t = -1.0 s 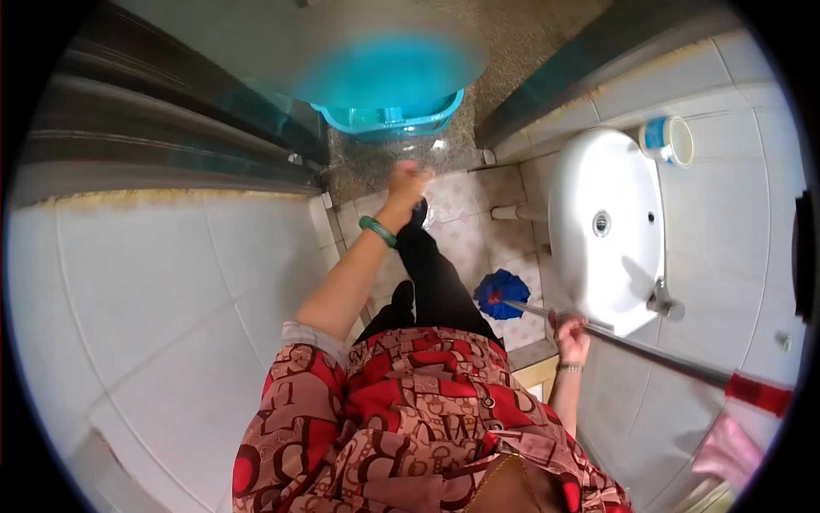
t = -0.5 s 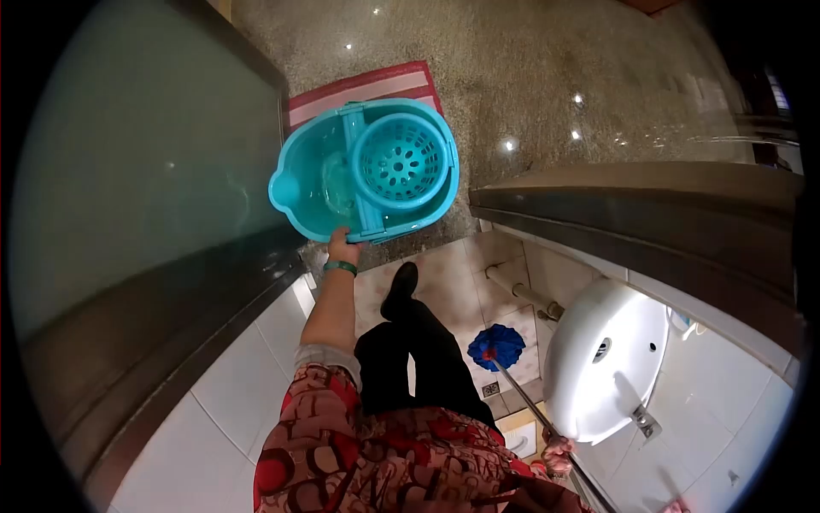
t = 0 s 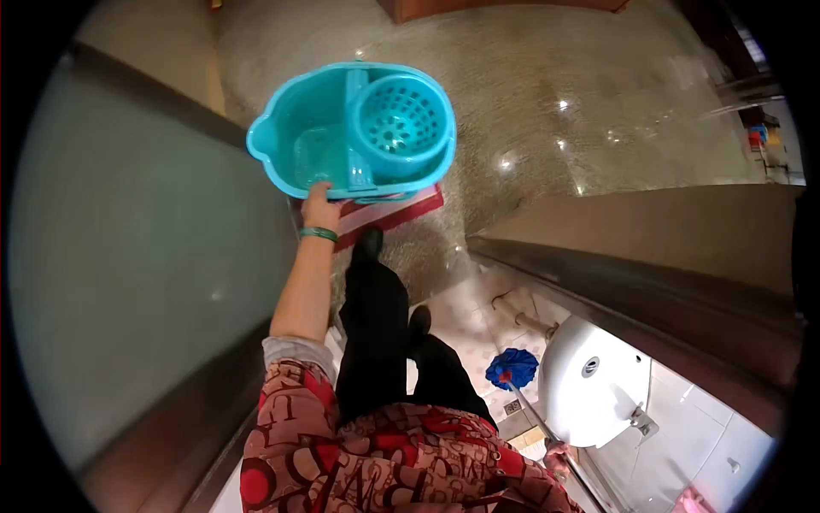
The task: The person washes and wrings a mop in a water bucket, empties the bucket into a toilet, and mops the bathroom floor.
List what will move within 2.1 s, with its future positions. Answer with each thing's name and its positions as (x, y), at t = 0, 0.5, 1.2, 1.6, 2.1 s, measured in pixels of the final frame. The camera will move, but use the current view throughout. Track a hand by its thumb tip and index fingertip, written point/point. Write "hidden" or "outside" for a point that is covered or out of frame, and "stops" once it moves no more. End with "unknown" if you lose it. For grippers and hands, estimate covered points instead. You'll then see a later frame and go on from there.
turquoise mop bucket with wringer: (355, 133) (324, 72) (329, 52) stops
mop with blue head and red grip: (536, 418) (539, 395) (530, 441) (523, 407) (565, 438)
left hand: (334, 188)/(332, 183) (305, 111)/(304, 110) (543, 97)/(540, 118) (696, 479)/(630, 461) (528, 132)/(618, 74)
right hand: (559, 441)/(551, 438) (549, 455)/(533, 455) (537, 445)/(530, 447) (526, 397)/(525, 397) (554, 347)/(541, 333)

